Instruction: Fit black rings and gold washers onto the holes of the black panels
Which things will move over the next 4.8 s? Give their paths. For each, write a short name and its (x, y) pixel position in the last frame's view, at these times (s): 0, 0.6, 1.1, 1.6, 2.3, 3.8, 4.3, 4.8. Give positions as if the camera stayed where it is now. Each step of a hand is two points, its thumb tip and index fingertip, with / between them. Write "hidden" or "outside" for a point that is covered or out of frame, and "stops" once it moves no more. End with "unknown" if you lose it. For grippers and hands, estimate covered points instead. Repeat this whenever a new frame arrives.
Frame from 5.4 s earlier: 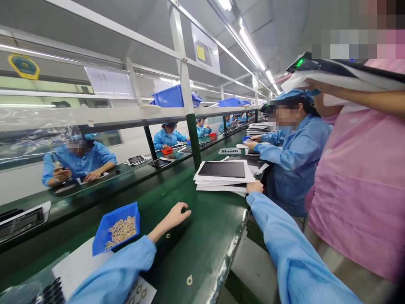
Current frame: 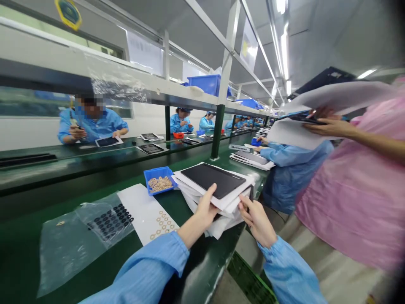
black tweezers: (251, 194) (224, 252) outside (181, 218) (168, 213) (186, 292) stops
black panel on white foam sheet: (213, 180) (167, 246) outside outside outside stops

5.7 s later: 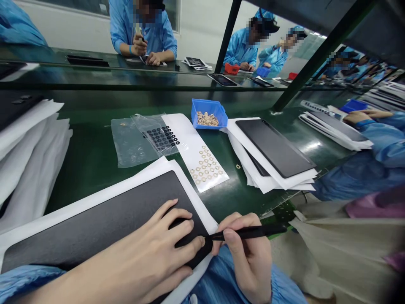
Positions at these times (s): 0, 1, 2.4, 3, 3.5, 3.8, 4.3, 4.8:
black tweezers: (248, 232) (212, 97) (157, 127) (152, 122) (148, 123) (147, 128) (144, 127) (149, 123)
clear plastic sheet of black rings: (159, 138) (159, 138) (151, 137) (145, 136) (140, 135) stops
right hand: (229, 227)/(227, 234) (202, 97)/(202, 100) (151, 138)/(161, 142) (145, 132)/(147, 130) (150, 131)/(146, 132) (139, 133)/(142, 131) (140, 134)/(143, 132) (143, 133)/(147, 133)

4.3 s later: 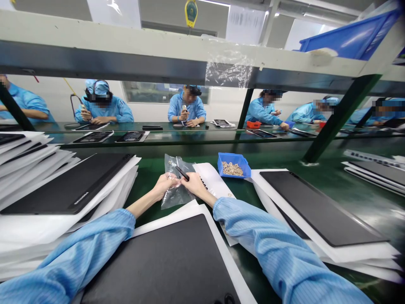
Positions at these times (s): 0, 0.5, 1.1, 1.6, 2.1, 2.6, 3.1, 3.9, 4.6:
black tweezers: (182, 173) (186, 170) (212, 205) (241, 274) (235, 279) (280, 292) outside outside outside
clear plastic sheet of black rings: (177, 179) (178, 179) (193, 183) stops
left hand: (178, 174)/(178, 174) (179, 175)/(179, 175) (175, 185)/(173, 177) (205, 287)/(211, 294) (205, 283)/(211, 293) (197, 288)/(232, 295) stops
right hand: (178, 178)/(180, 177) (181, 177)/(183, 177) (211, 228)/(212, 230) outside (239, 303)/outside (265, 274)/outside outside outside/(252, 301) outside

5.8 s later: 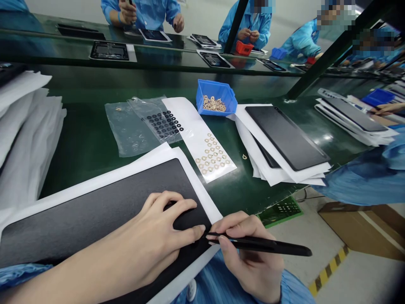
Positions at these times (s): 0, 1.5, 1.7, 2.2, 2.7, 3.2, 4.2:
black tweezers: (259, 244) (261, 250) (259, 245) (258, 243) (260, 248) (259, 249) (200, 131)
right hand: (221, 237)/(230, 240) (222, 240)/(228, 240) (223, 240)/(229, 238) (223, 240)/(230, 240) (222, 239)/(229, 238) (225, 249)/(229, 240) (174, 135)/(185, 142)

